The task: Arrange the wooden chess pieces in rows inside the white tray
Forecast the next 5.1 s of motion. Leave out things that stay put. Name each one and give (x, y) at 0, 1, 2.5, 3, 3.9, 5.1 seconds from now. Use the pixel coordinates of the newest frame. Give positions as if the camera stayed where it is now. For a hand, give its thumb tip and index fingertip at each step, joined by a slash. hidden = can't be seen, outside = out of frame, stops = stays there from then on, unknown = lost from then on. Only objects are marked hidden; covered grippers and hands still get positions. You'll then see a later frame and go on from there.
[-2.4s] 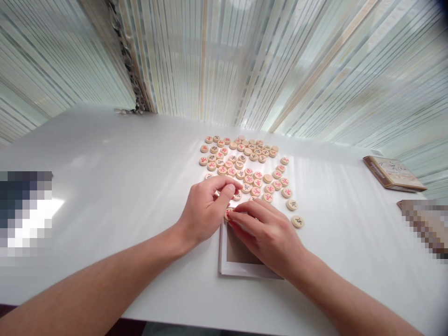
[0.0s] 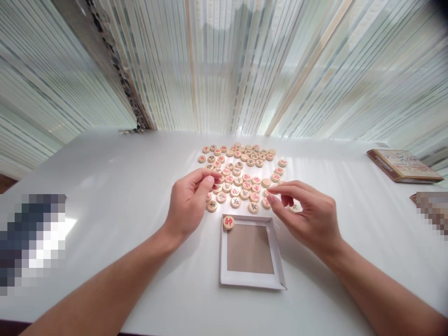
left hand: (213, 177)/(222, 180) (212, 185)/(216, 186) (218, 186)/(220, 191) (214, 179)/(219, 180) (214, 154)/(216, 153) (211, 151)/(213, 150)
right hand: (272, 197)/(269, 195) (280, 181)/(278, 188) (285, 180)/(280, 194) (281, 177)/(275, 180) (274, 154)/(270, 160) (291, 150)/(286, 153)

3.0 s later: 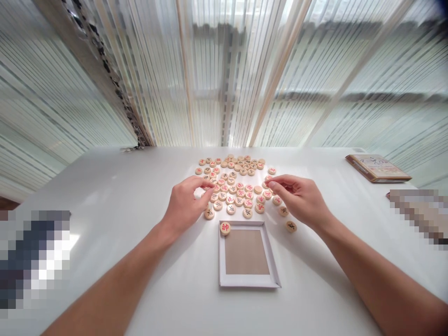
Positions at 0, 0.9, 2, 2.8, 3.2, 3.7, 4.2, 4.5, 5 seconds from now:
round wooden chess piece with black 士 character: (209, 161) (209, 161) (209, 161) hidden hidden (208, 154) (236, 195) (243, 207) (245, 216)
left hand: (210, 189)/(215, 190) (210, 167)/(211, 165) (206, 163)/(209, 162) (201, 160)/(203, 158) unknown
right hand: (269, 184)/(265, 186) (263, 163)/(260, 169) (278, 158)/(274, 161) (259, 167)/(255, 169) (259, 166)/(254, 167) (263, 159)/(258, 161) (242, 196)/(237, 202) (244, 206)/(243, 210) (242, 224)/(243, 220)

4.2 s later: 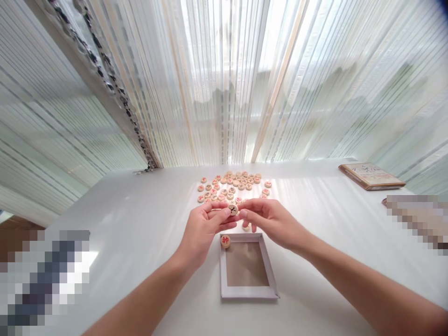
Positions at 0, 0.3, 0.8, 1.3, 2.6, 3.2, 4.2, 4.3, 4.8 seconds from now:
round wooden chess piece with black 士 character: (233, 209) (240, 220) (241, 228) (244, 228) (247, 231) (245, 229) (241, 227) stops
left hand: (233, 207)/(229, 209) (242, 221)/(240, 216) (243, 230)/(245, 226) (248, 236)/(246, 227) (246, 238)/(250, 228) (246, 236)/(249, 223) (243, 234)/(247, 224) (240, 233)/(245, 222) (239, 233)/(243, 218)
right hand: (237, 210)/(235, 216) (240, 219)/(240, 223) (238, 236)/(240, 232) (241, 239)/(242, 226) (239, 242)/(245, 231) (241, 240)/(243, 230) (243, 234)/(238, 236) (245, 231)/(236, 230) (247, 230)/(241, 220)

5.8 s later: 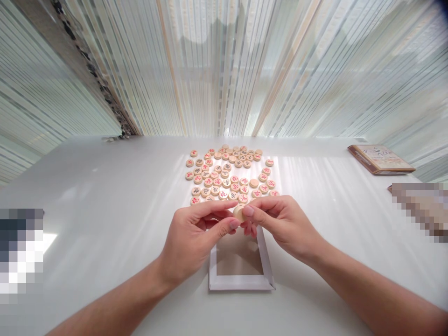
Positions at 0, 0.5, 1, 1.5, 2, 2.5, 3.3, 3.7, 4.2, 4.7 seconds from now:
round wooden chess piece with black 士 character: (239, 213) (244, 222) (241, 219) (246, 222) (245, 219) (237, 217) (238, 218) (236, 223) (238, 226) (233, 231)
left hand: (239, 222)/(241, 205) (241, 228)/(249, 214) (243, 227)/(248, 209) (242, 231)/(253, 213) (243, 230)/(257, 212) (236, 214)/(241, 210) (235, 218)/(231, 214) (236, 217)/(231, 207) (236, 220)/(233, 198) (216, 196)/(215, 194)
right hand: (239, 216)/(240, 229) (233, 236)/(242, 227) (243, 219)/(243, 229) (234, 245)/(245, 226) (238, 235)/(244, 231) (239, 221)/(226, 219) (236, 227)/(235, 215) (242, 229)/(233, 218) (242, 231)/(229, 221) (235, 234)/(239, 233)

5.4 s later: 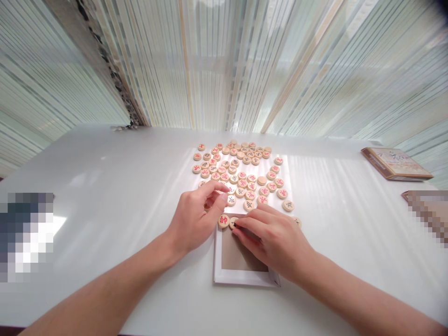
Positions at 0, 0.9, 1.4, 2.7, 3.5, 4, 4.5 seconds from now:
round wooden chess piece with black 士 character: hidden hidden hidden (265, 163) (253, 201) (260, 209) (260, 208)
left hand: (226, 195)/(229, 195) (223, 190)/(225, 191) (219, 180)/(220, 182) (222, 183)/(227, 189) (257, 202)/(258, 206) (263, 208)/(265, 210) (259, 206)/(268, 204)
right hand: (238, 225)/(240, 231) (241, 222)/(243, 228) (256, 201)/(253, 209) (266, 170)/(264, 168) (251, 218)/(254, 200) (262, 216)/(262, 206) (264, 207)/(258, 204)

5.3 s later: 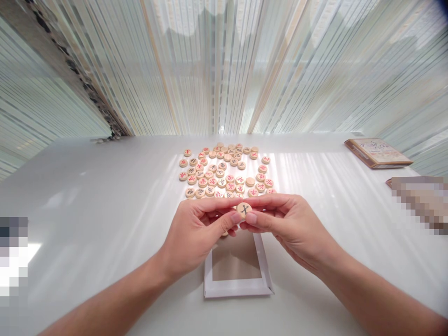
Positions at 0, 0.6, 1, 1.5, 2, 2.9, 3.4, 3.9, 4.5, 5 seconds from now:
round wooden chess piece with black 士 character: (244, 211) (245, 221) (244, 213) (249, 219) (244, 214) (244, 211) (242, 210) (244, 212) (248, 226) (247, 221)
left hand: (244, 215)/(249, 201) (249, 228)/(264, 214) (241, 221)/(252, 203) (241, 224)/(263, 211) (241, 221)/(251, 208) (240, 220)/(250, 202) (238, 216)/(243, 203) (242, 222)/(248, 200) (250, 231)/(266, 218) (252, 232)/(265, 210)
right hand: (242, 224)/(236, 200) (241, 224)/(246, 224) (240, 229)/(240, 212) (237, 231)/(241, 223) (244, 219)/(235, 217) (246, 212)/(242, 203) (242, 220)/(238, 206) (246, 209)/(239, 223) (237, 233)/(250, 232) (242, 220)/(250, 232)

